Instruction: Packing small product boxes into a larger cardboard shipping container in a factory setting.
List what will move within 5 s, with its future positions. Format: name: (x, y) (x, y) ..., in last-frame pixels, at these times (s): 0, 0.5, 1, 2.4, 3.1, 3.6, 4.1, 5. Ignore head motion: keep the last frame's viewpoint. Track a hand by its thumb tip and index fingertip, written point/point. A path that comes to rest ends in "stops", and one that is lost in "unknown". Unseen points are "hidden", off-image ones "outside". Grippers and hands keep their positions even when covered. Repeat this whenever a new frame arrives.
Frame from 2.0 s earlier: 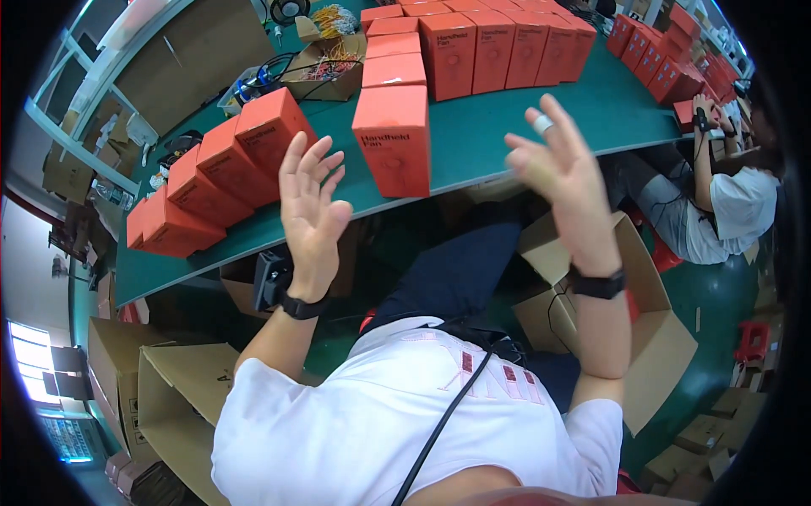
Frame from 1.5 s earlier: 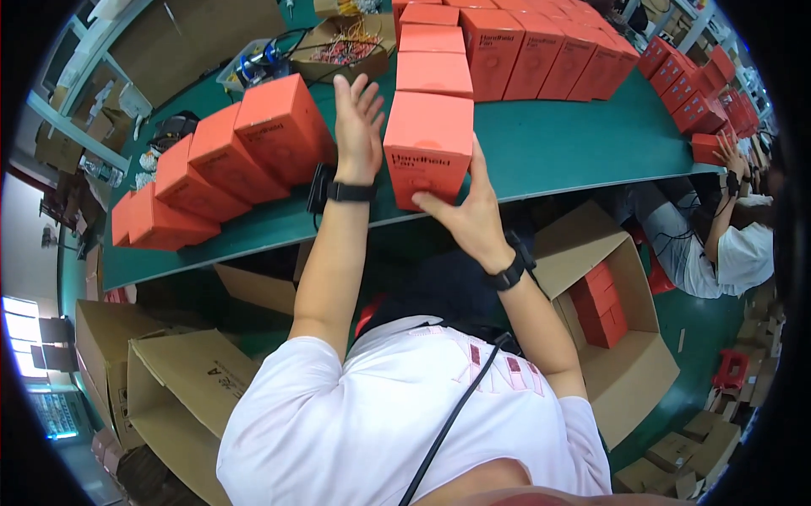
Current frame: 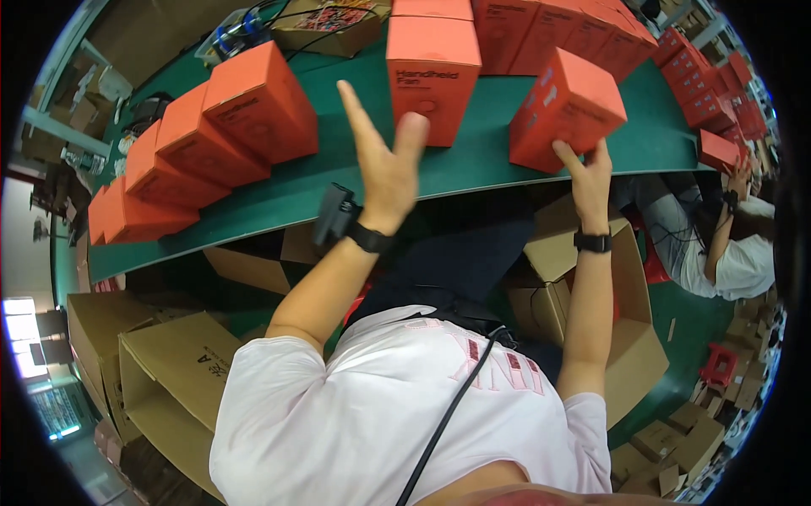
orange handheld fan box: (566, 111) (628, 98) (654, 111) (654, 111) (654, 111) (654, 111) (654, 111) (646, 318)
orange handheld fan box: (432, 78) (585, 85) (623, 96) (623, 96) (623, 96) (623, 96) (623, 96) (679, 323)
orange handheld fan box: (431, 8) (431, 8) (431, 8) (431, 8) (431, 8) (431, 8) (431, 8) (683, 309)
orange handheld fan box: outside outside outside (522, 74) (513, 81) (513, 81) (513, 81) (650, 251)
orange handheld fan box: outside outside outside outside outside (438, 65) (469, 79) (646, 229)
left hand: (440, 131)/(354, 86) (603, 164)/(549, 93) (346, 31)/(339, 28) (533, 145)/(488, 95) outside (432, 68)/(406, 19) (405, 39)/(402, 57) (636, 188)/(629, 192)
right hand: (557, 142)/(571, 123) (619, 125)/(622, 103) (540, 86)/(568, 55) (510, 128)/(556, 100) (630, 182)/(668, 169) (708, 144)/(696, 131) (714, 110)/(678, 99) (741, 372)/(734, 361)

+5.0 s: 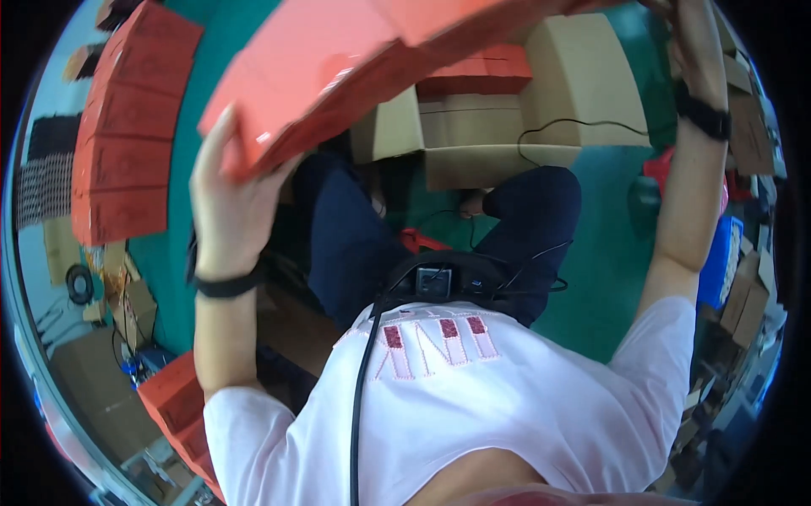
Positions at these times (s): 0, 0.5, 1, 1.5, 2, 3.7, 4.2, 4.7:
orange handheld fan box: (505, 41) (581, 78) (543, 94) (520, 92) (525, 97) (520, 89) stops
orange handheld fan box: (475, 23) (543, 71) (516, 89) (496, 91) (500, 101) (499, 89) stops
orange handheld fan box: (399, 44) (503, 72) (485, 90) (469, 97) (475, 105) (476, 88) stops
orange handheld fan box: (332, 66) (459, 73) (450, 91) (438, 102) (447, 113) (454, 87) stops
orange handheld fan box: (264, 108) (427, 69) (418, 85) (412, 100) (419, 113) (432, 87) stops
left hand: (218, 120)/(250, 98) (426, 54)/(425, 64) (423, 65)/(416, 77) (412, 88)/(410, 105) (420, 99)/(433, 110) (130, 265)/(136, 252) (140, 236)/(149, 226) (116, 275)/(138, 263)

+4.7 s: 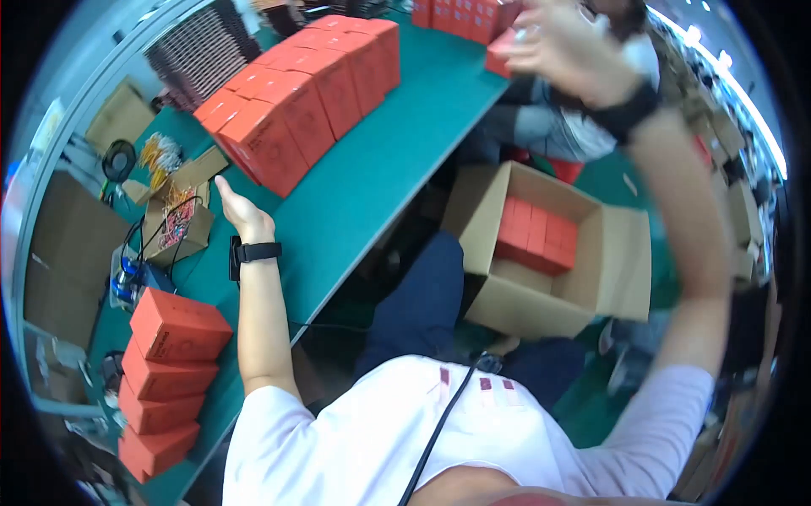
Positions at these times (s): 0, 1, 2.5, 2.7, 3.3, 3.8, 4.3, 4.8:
row of five orange fan boxes: (332, 96) (322, 107) (557, 248) (553, 255) (531, 263) (523, 274) stops
left hand: (206, 189)/(216, 202) (207, 150)/(251, 158) (508, 206)/(511, 221) (504, 216)/(504, 228) (502, 229)/(493, 234) (481, 249)/(477, 256) (480, 253)/(477, 271) (490, 249)/(490, 259)
right hand: (523, 37)/(498, 52) (368, 31)/(378, 36) (603, 257)/(601, 272) (595, 261)/(592, 275) (568, 274)/(564, 279) (559, 281)/(544, 293) (563, 282)/(543, 284) (570, 280)/(552, 285)

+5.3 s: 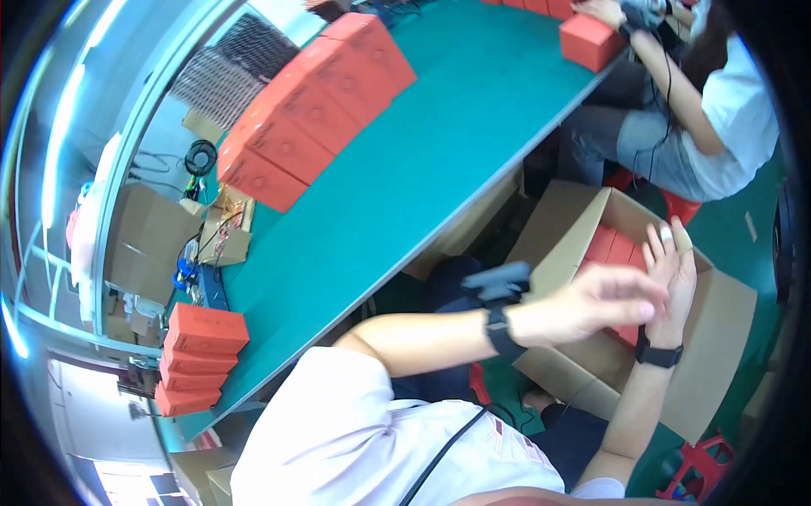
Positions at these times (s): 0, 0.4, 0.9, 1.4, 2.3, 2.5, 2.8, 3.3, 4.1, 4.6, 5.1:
row of five orange fan boxes: (567, 310) (574, 276) stops
row of five orange fan boxes: (317, 114) (317, 114) (355, 105) (384, 135) (579, 315) (568, 312) (558, 310) (552, 327) (539, 343) (540, 344) (563, 368)
left hand: (642, 309)/(659, 294) (208, 160)/(214, 144) (229, 176)/(281, 175) (268, 181)/(295, 180) (480, 239)/(488, 247) (497, 244)/(492, 254) (487, 237)/(486, 251) (512, 254)/(510, 264) (498, 272)/(495, 287) (497, 279)/(502, 296) (511, 304)/(526, 320)
right hand: (682, 241)/(670, 225) (451, 1)/(462, 6) (395, 21)/(423, 33) (461, 37)/(474, 46) (677, 341)/(681, 347) (659, 334)/(664, 346) (647, 334)/(647, 350) (623, 348)/(622, 364) (594, 369)/(603, 364) (623, 429)/(639, 416) (638, 378)/(619, 371)

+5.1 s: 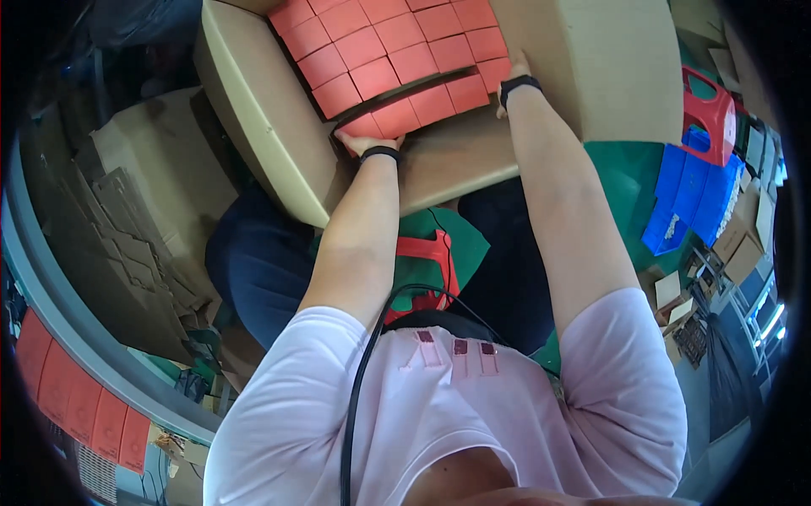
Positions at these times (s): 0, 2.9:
row of five orange fan boxes: (431, 105) (372, 323)
left hand: (335, 129)/(359, 118) (156, 503)/(140, 474)

